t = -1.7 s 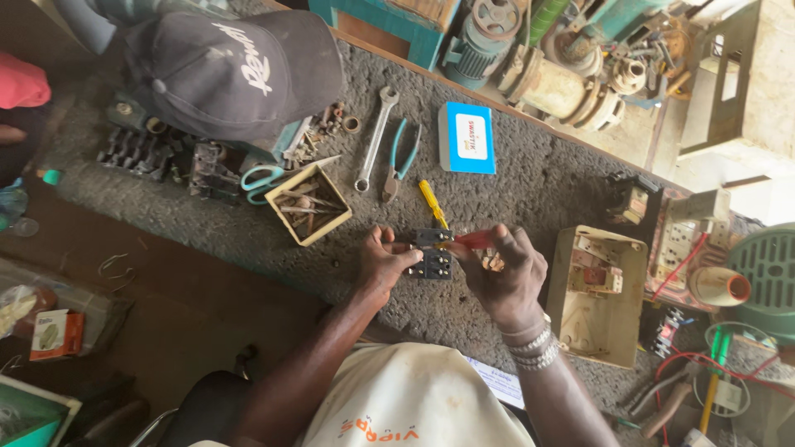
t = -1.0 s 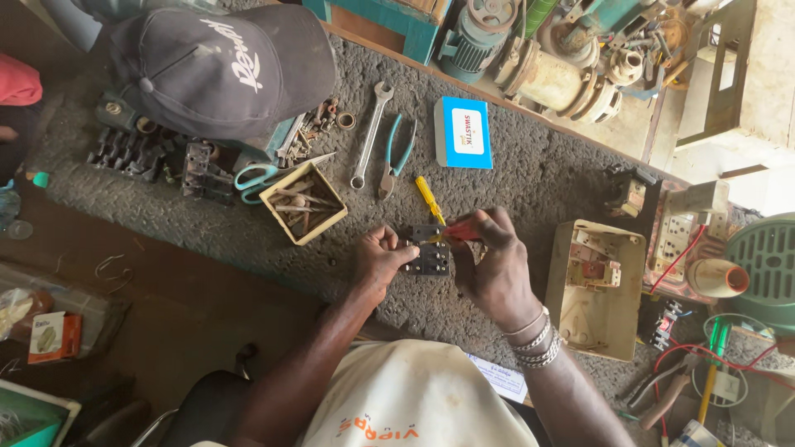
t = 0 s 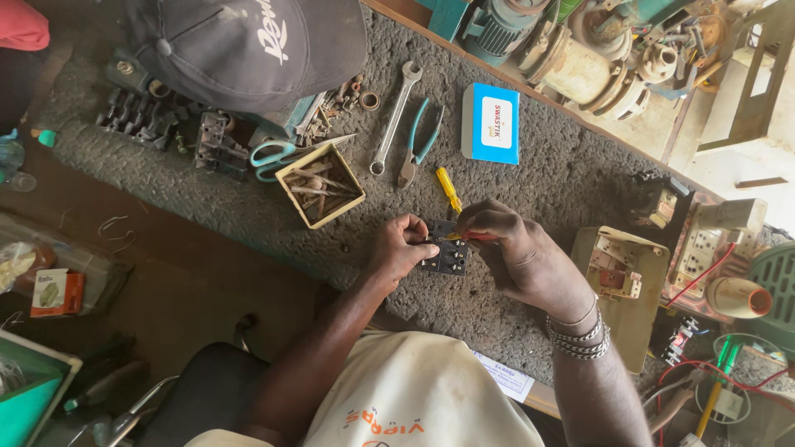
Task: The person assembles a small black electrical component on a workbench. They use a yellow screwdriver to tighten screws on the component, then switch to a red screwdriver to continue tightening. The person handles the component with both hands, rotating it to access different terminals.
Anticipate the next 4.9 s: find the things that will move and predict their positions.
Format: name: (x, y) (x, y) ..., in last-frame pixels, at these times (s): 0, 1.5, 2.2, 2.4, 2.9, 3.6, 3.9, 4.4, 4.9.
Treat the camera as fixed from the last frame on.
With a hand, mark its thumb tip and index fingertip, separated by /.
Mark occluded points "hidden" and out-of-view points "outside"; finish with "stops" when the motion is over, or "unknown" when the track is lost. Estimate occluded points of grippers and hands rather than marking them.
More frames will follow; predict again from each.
red-handled screwdriver with yellow shaft: (462, 235) (458, 239) (474, 230) (558, 231) (546, 215) (549, 240) stops
left hand: (435, 251)/(426, 234) (433, 256)/(416, 250) (433, 251)/(419, 244) (433, 255)/(425, 226) (431, 251)/(426, 219) (450, 249)/(455, 219) (438, 234)/(445, 215) (409, 213)/(408, 208) (424, 225)/(419, 216)
right hand: (469, 247)/(475, 225) (465, 253)/(464, 226) (479, 236)/(503, 199) (558, 235)/(623, 194) (538, 215)/(561, 191) (476, 236)/(478, 227) (460, 251)/(452, 228) (443, 283)/(451, 222) (445, 285)/(454, 231)

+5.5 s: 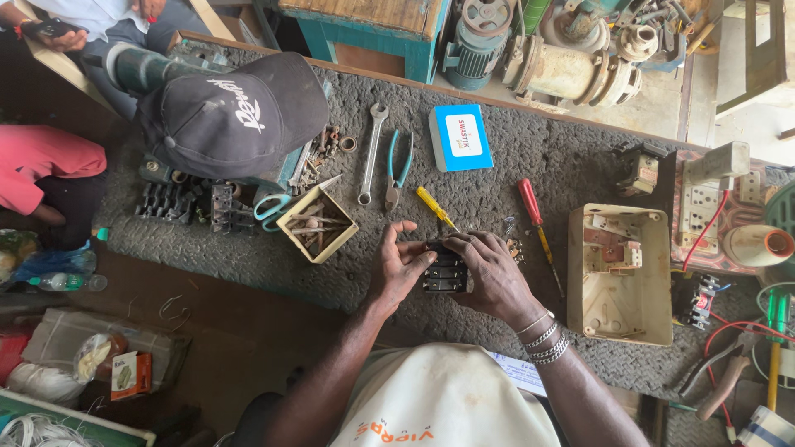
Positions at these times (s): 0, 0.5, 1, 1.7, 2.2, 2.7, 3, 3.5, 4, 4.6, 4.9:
red-handled screwdriver with yellow shaft: (540, 231) (540, 231) (540, 231) (540, 231) (540, 231) (540, 231) (540, 231) (537, 200) (458, 237) stops
right hand: (455, 298)/(446, 239) (530, 237)/(526, 225) (500, 281)/(497, 274) (439, 249)/(436, 243) (440, 256)/(435, 247) (439, 253)/(438, 246) (454, 239)/(448, 233) (533, 202)/(538, 179) (473, 238)/(510, 212) (480, 238)/(511, 216) (472, 241)/(506, 215)

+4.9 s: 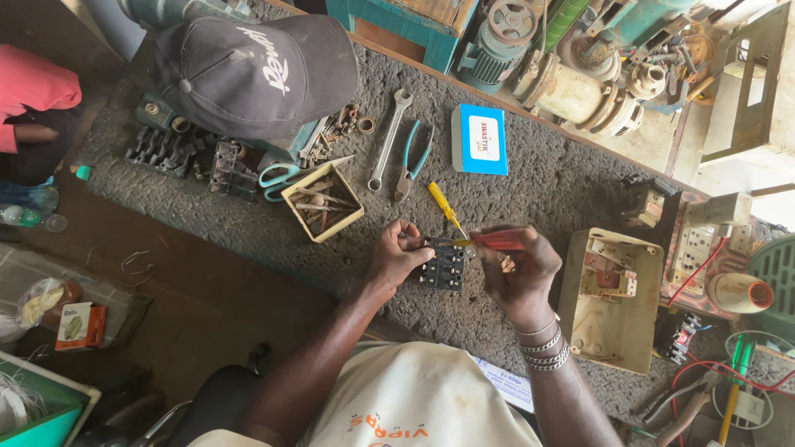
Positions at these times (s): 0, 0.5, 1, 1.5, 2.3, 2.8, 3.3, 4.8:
black electrical contactor block: (441, 264) (440, 267) (442, 267) (443, 266) (443, 265) (442, 267) (443, 264) (414, 221)
red-handled screwdriver with yellow shaft: (470, 241) (467, 245) (467, 243) (465, 240) (468, 235) (466, 238) (465, 241) (486, 266)
left hand: (430, 253)/(418, 235) (432, 252)/(415, 233) (432, 252)/(414, 233) (433, 252)/(415, 235) (432, 251)/(414, 235) (433, 253)/(416, 238) (432, 251)/(416, 238) (419, 226)/(417, 215)
right hand: (479, 247)/(524, 227) (465, 237)/(505, 218) (478, 243)/(503, 215) (470, 247)/(492, 228) (476, 243)/(507, 214) (470, 245)/(500, 215) (477, 239)/(477, 235) (503, 307)/(488, 278)

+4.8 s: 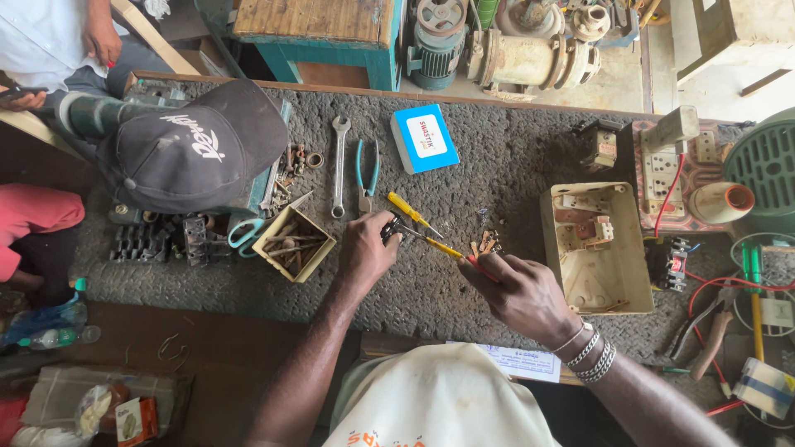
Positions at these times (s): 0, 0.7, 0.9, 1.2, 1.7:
right hand: (488, 286)/(463, 263) (480, 273)/(467, 256) (472, 271)/(463, 258) (477, 286)/(464, 265) (473, 297)/(451, 262)

